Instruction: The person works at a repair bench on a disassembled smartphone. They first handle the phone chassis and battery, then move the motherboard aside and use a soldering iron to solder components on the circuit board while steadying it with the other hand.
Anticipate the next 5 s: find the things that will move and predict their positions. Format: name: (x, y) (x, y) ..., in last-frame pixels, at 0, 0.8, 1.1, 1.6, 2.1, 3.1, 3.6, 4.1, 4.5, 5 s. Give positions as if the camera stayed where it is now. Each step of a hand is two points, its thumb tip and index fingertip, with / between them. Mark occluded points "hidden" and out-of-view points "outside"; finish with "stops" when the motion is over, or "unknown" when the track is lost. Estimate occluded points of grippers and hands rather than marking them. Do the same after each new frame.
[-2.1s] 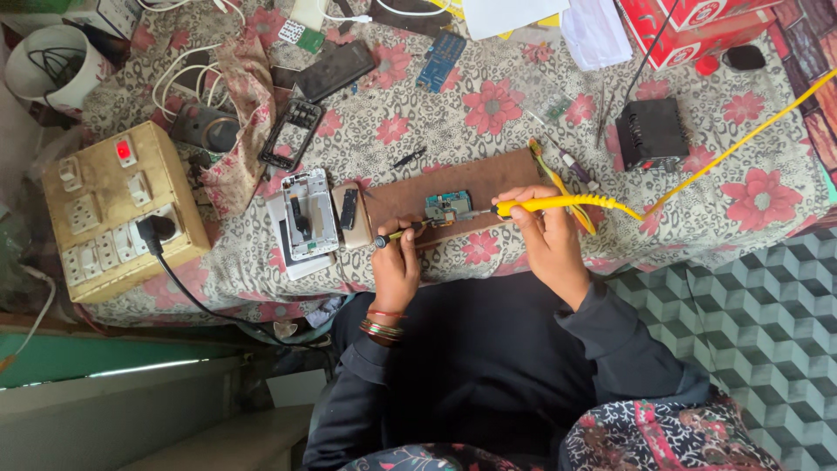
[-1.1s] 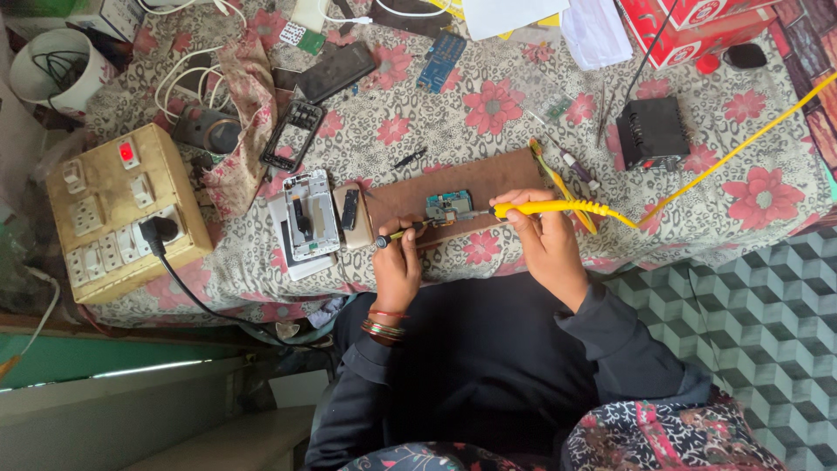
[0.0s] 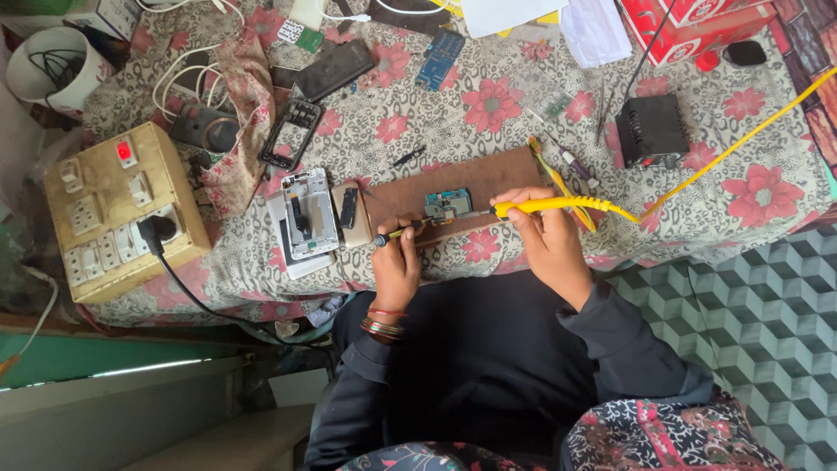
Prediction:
yellow soldering iron: (534, 205) (539, 205) (536, 205) (536, 206) (543, 202) (545, 201) (547, 201) (547, 203) (546, 205) (539, 223)

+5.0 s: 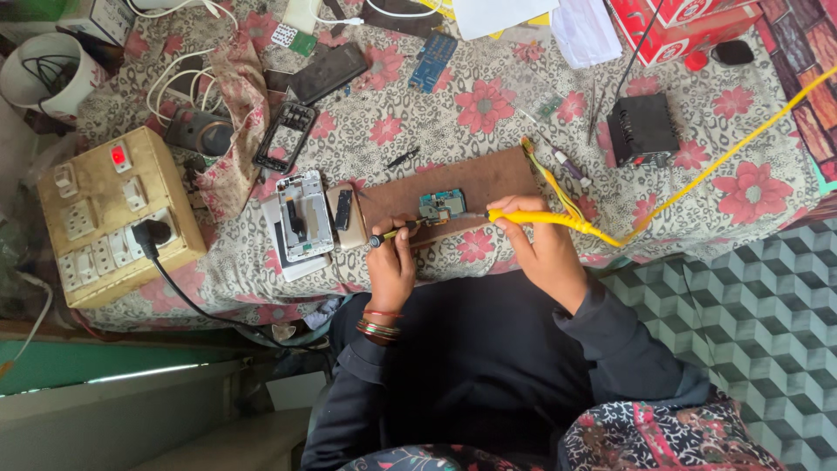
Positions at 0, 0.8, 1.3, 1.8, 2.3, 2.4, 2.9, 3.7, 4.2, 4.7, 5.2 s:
yellow soldering iron: (528, 217) (533, 209) (534, 203) (533, 208) (535, 209) (535, 209) (531, 221) (513, 195) (509, 190) (509, 191) (495, 160)
right hand: (503, 221)/(508, 208) (514, 216)/(514, 203) (515, 206)/(518, 195) (513, 212)/(515, 200) (516, 214)/(516, 200) (514, 214)/(516, 201) (504, 225)/(510, 210) (491, 201)/(493, 188) (486, 195)/(491, 182) (485, 196)/(490, 184) (469, 175)/(472, 161)

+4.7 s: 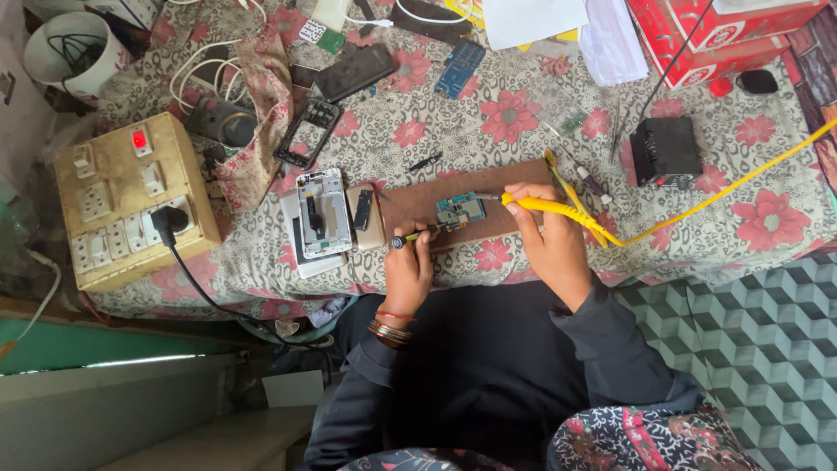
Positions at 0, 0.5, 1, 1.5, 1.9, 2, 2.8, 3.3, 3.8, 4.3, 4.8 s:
yellow soldering iron: (538, 204) (527, 173) (527, 172) (532, 192) (535, 192) (534, 193) (537, 194) (531, 192) (530, 197) (527, 202) (526, 206)
right hand: (513, 207)/(519, 196) (499, 186)/(503, 172) (494, 186)/(505, 175) (502, 199)/(508, 186) (507, 198)/(512, 186) (507, 198)/(512, 187) (510, 197)/(514, 188) (505, 198)/(509, 188) (501, 203)/(506, 193) (499, 212)/(502, 203) (498, 213)/(500, 203)

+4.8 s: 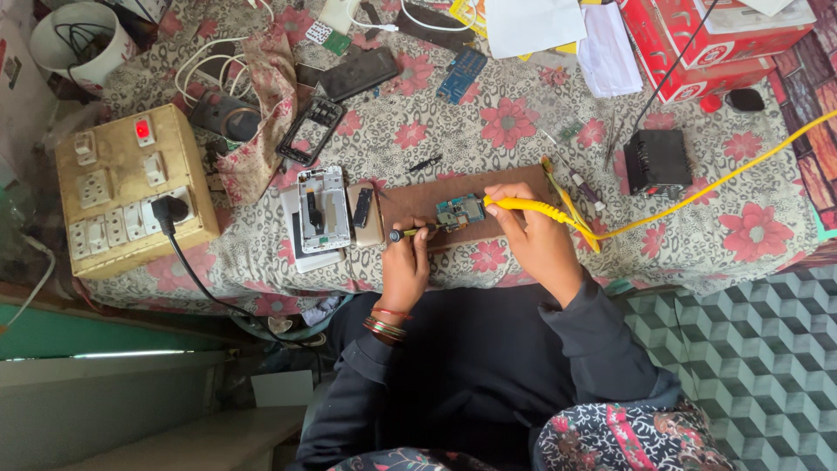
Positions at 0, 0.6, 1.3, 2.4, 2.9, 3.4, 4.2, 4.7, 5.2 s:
yellow soldering iron: (522, 204) (521, 203) (510, 202) (522, 206) (522, 215) (527, 216) (539, 239) (534, 226) (536, 223)
right hand: (494, 210)/(497, 201) (492, 209)/(494, 200) (480, 207)/(483, 196) (495, 211)/(498, 200) (496, 220)/(500, 208) (500, 219)/(505, 209) (514, 240)/(518, 230) (507, 227)/(512, 218) (510, 224)/(514, 215)

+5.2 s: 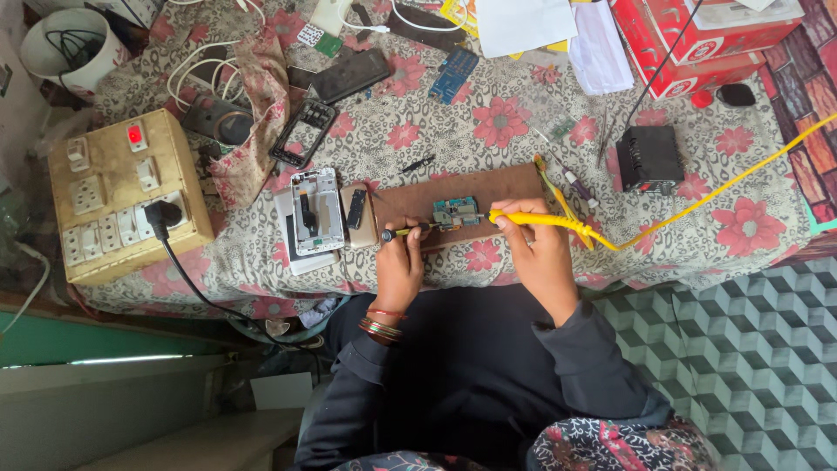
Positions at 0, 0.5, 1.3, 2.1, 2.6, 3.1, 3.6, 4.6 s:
yellow soldering iron: (527, 218) (519, 217) (510, 212) (507, 211) (502, 211) (490, 205) (494, 210) (495, 214)
right hand: (501, 220)/(505, 211) (492, 219)/(496, 210) (480, 215)/(488, 203) (479, 212)/(484, 200) (472, 211)/(480, 200) (464, 206)/(470, 194) (467, 211)/(474, 200) (469, 216)/(475, 205)

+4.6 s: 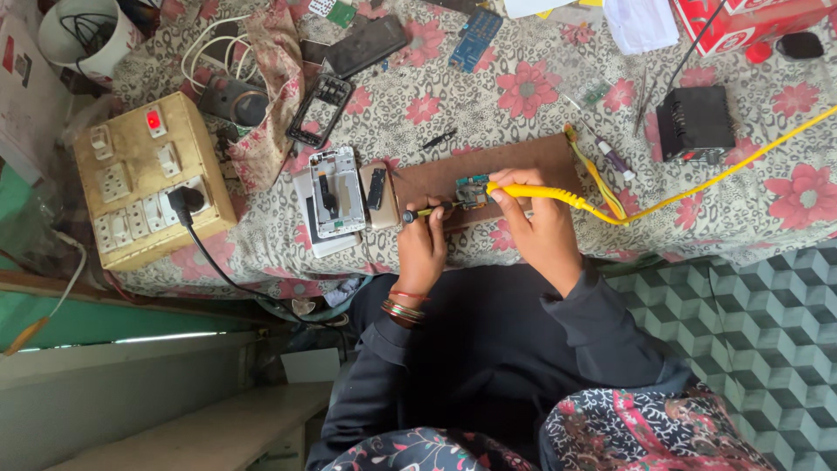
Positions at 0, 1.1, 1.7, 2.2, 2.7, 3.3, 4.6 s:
yellow soldering iron: (526, 191) (540, 201) (539, 203) (549, 208) (545, 206) (553, 207) (582, 207)
right hand: (497, 194)/(504, 182) (512, 203)/(520, 193) (509, 205)/(517, 195) (521, 211)/(526, 201) (515, 209)/(521, 199) (526, 210)/(530, 200) (559, 209)/(562, 197)

